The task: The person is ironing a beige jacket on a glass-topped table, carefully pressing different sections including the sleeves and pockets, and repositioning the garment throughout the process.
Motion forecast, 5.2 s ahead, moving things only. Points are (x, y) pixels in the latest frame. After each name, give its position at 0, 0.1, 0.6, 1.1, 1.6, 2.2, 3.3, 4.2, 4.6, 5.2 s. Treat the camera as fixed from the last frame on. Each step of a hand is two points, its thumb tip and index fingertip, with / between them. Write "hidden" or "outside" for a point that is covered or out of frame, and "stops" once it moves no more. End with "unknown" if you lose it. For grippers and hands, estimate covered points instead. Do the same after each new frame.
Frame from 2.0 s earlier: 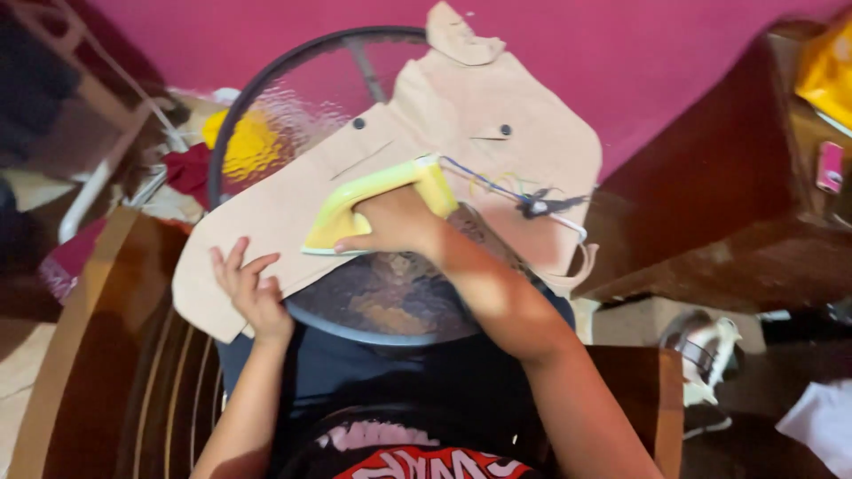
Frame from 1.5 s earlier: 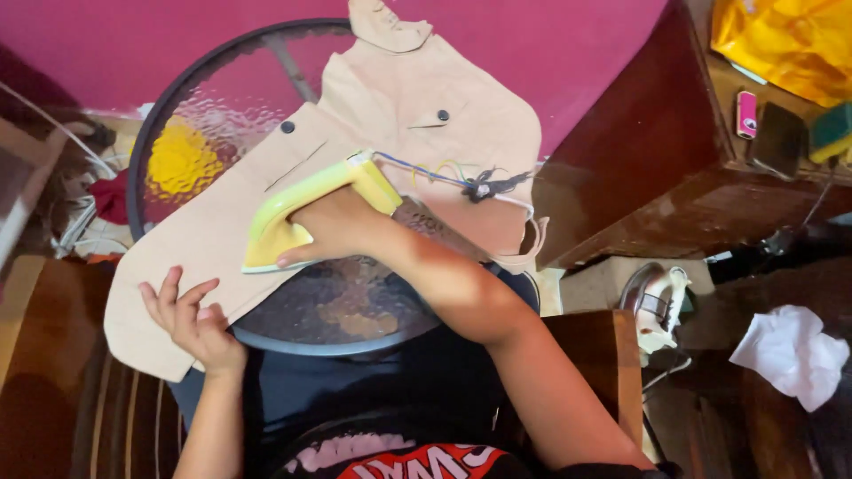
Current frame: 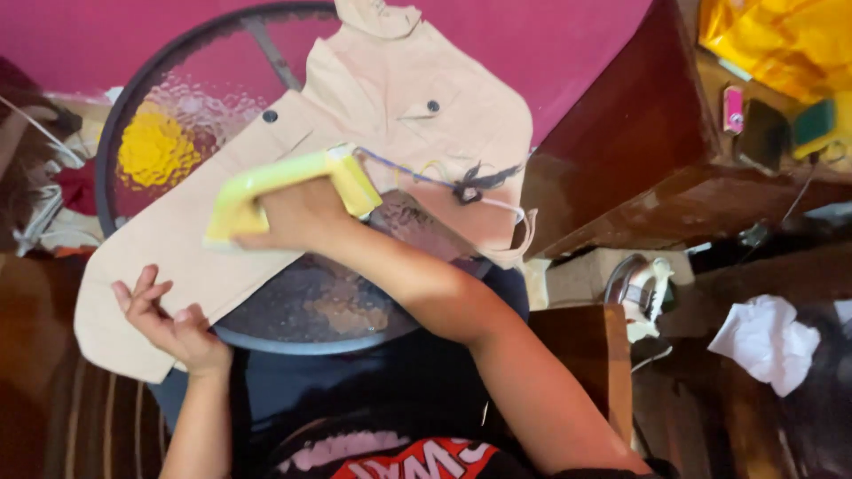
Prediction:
yellow clothes iron: (293, 196) (292, 191) (298, 220) (280, 209) (294, 198) (302, 172) (288, 140) (206, 140) (218, 147) (171, 162)
beige jacket: (339, 126) (339, 126) (339, 126) (339, 126) (339, 126) (335, 114) (352, 81) (346, 84) (330, 80) (325, 90)
left hand: (183, 308)/(163, 291) (187, 308)/(160, 291) (169, 312)/(153, 289) (168, 311)/(157, 289) (178, 305)/(181, 286) (206, 281)/(178, 262) (201, 230)/(182, 180) (116, 189)/(112, 189) (87, 220)/(84, 202) (77, 241)/(99, 216)
right hand: (238, 244)/(264, 213) (234, 246)/(262, 212) (264, 282)/(247, 223) (237, 266)/(242, 216) (246, 246)/(271, 206) (240, 203)/(283, 171) (216, 153)/(276, 137) (143, 177)/(197, 150) (162, 187)/(201, 153) (110, 209)/(168, 176)

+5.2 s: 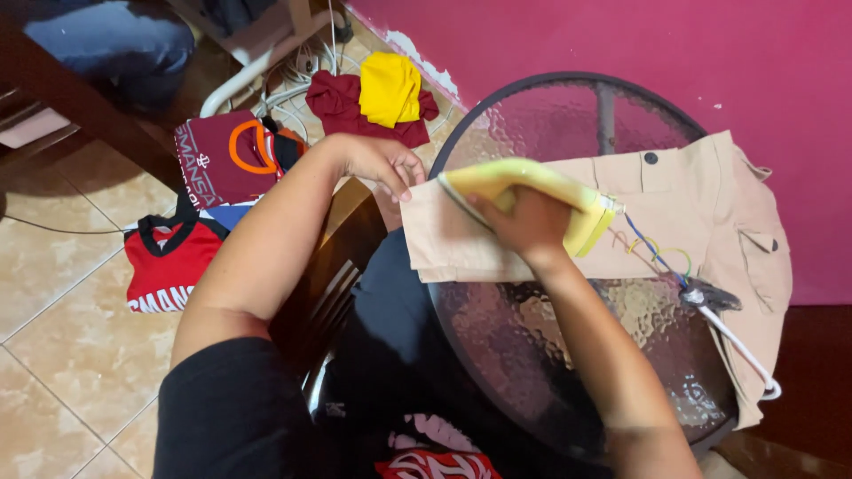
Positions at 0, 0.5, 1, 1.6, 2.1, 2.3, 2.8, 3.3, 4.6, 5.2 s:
yellow clothes iron: (528, 200) (519, 211) (510, 193) (649, 231) (611, 240) (611, 246) (553, 275) (641, 255) (678, 250) (682, 270)
beige jacket: (659, 202) (656, 202) (657, 202) (676, 196) (671, 205) (668, 206) (651, 218) (651, 205) (654, 208) (662, 222)
left hand: (410, 204)/(424, 188) (416, 185)/(420, 188) (422, 180)/(420, 183) (423, 201)/(428, 186) (422, 201)/(427, 183) (422, 200)/(427, 183) (414, 200)/(418, 185) (409, 194)/(409, 181) (414, 198)/(417, 183) (684, 263)/(695, 229)
right hand: (467, 209)/(504, 199) (455, 218)/(496, 212) (450, 194)/(491, 191) (578, 236)/(601, 210) (545, 245)/(580, 223) (543, 262)/(570, 226) (503, 323)/(506, 262) (570, 264)/(622, 228) (647, 228)/(695, 217) (740, 262)/(755, 256)

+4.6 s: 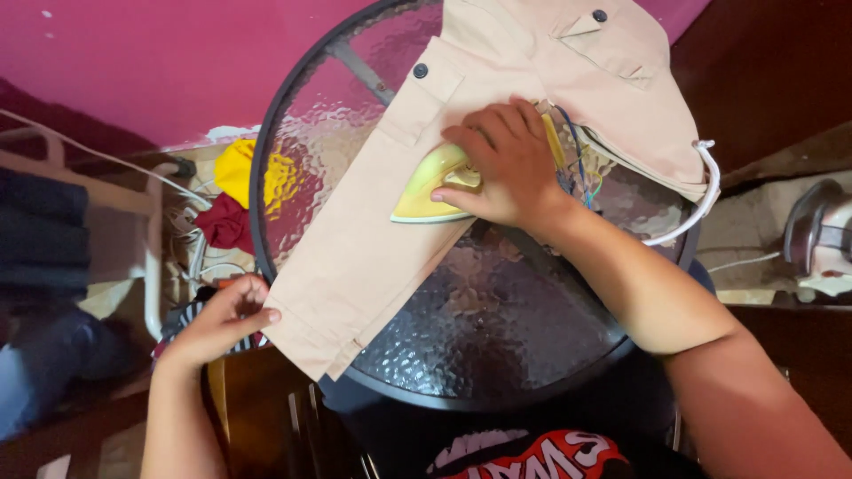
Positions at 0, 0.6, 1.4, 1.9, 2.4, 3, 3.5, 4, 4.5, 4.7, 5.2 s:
yellow clothes iron: (473, 173) (503, 175) (441, 218) (487, 201) (479, 208) (443, 290) (414, 264) (409, 267) (407, 255) (427, 232) (432, 212)
left hand: (276, 314)/(266, 302) (496, 171)/(476, 131) (433, 216)/(408, 190) (475, 201)/(451, 172) (468, 209)/(446, 181) (437, 289)/(418, 250) (407, 250)/(400, 216) (388, 265)/(375, 247) (390, 257)/(385, 220) (419, 222)/(387, 219) (428, 228)/(384, 189)
right hand: (431, 182)/(453, 134) (579, 77)/(594, 49) (591, 86)/(607, 35) (613, 66)/(604, 58) (612, 60)/(604, 44) (632, 68)/(636, 29) (589, 85)/(609, 39) (562, 108)/(569, 67) (534, 126)/(549, 89) (551, 121)/(563, 83) (571, 83)/(573, 55)

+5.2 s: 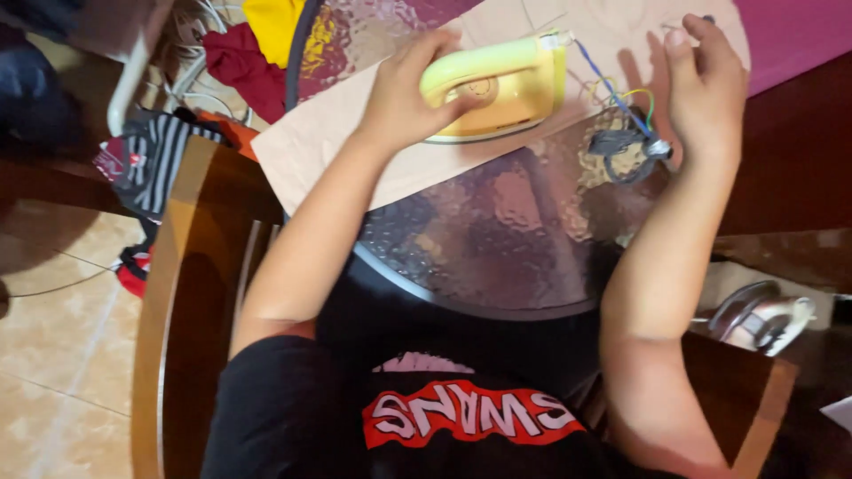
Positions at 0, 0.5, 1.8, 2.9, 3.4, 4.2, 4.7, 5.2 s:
yellow clothes iron: (493, 89) (483, 83) (524, 74) (517, 77) stops
left hand: (481, 103)/(462, 41) (440, 52)/(462, 40) (475, 153)/(505, 38) (471, 134)/(496, 63) (468, 130)/(490, 62) (469, 130)/(494, 57) (468, 130)/(499, 49) (468, 128)/(498, 29)
right hand: (676, 32)/(686, 14) (517, 109)/(518, 119) (491, 94)/(523, 80) (504, 102)/(525, 87) (519, 101)/(526, 87) (510, 108)/(523, 76) (497, 100)/(521, 79) (497, 96)/(526, 85)

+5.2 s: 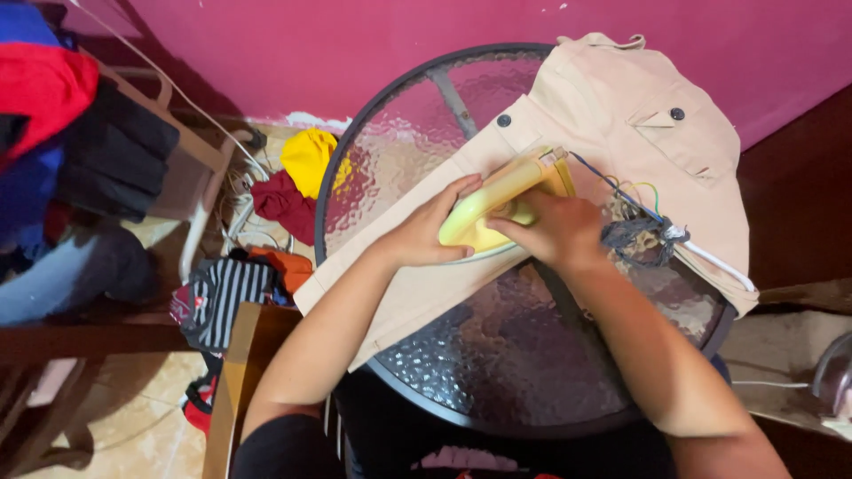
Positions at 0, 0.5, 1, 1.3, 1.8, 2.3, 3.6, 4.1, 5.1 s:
left hand: (471, 256)/(480, 172) (467, 255)/(474, 171) (467, 255)/(470, 170) (469, 257)/(473, 167) (467, 261)/(482, 190) (471, 258)/(478, 191) (472, 257)/(478, 196) (467, 254)/(470, 176) (462, 255)/(469, 179)
right hand: (492, 224)/(517, 206) (489, 225)/(513, 208) (486, 227)/(509, 199) (489, 228)/(513, 201) (502, 230)/(511, 204) (518, 228)/(517, 197) (514, 225)/(509, 200) (508, 244)/(499, 208) (493, 275)/(492, 267)

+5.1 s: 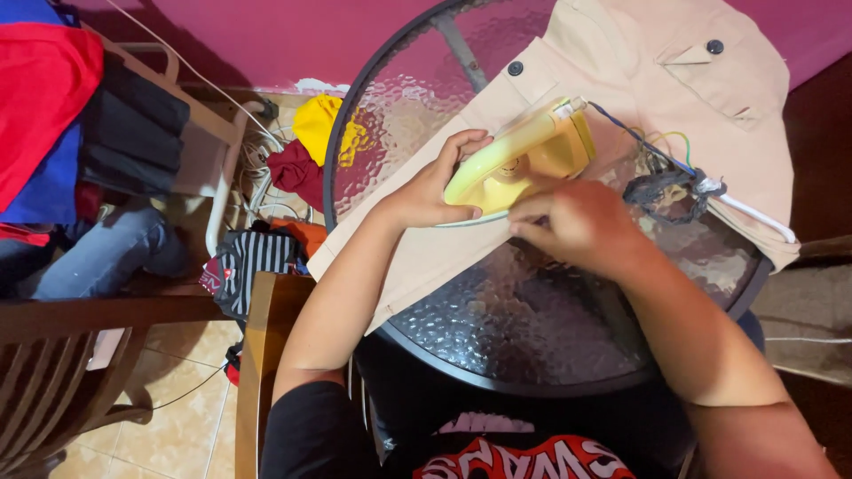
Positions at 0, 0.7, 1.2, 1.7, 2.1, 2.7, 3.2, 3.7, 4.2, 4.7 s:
yellow clothes iron: (519, 162) (512, 164) (512, 167) (509, 168) (506, 200) (532, 167) (482, 187) (452, 187) (470, 148) (454, 187)
beige jacket: (579, 89) (579, 89) (579, 89) (579, 89) (579, 89) (579, 89) (579, 89) (574, 88) (586, 60) (587, 75)
left hand: (477, 216)/(482, 133) (473, 220)/(483, 134) (480, 221)/(488, 136) (483, 217)/(484, 141) (461, 288)/(438, 190) (455, 296)/(430, 206) (420, 279)/(380, 177) (374, 204)/(360, 199) (378, 208)/(358, 196) (346, 190)/(329, 182)
right hand: (510, 235)/(509, 227) (503, 323)/(486, 290) (510, 243)/(509, 228) (485, 198)/(493, 162) (466, 228)/(496, 176) (512, 198)/(548, 146) (442, 193)/(479, 158) (424, 205)/(454, 162) (425, 131)/(476, 112) (424, 190)/(457, 158)

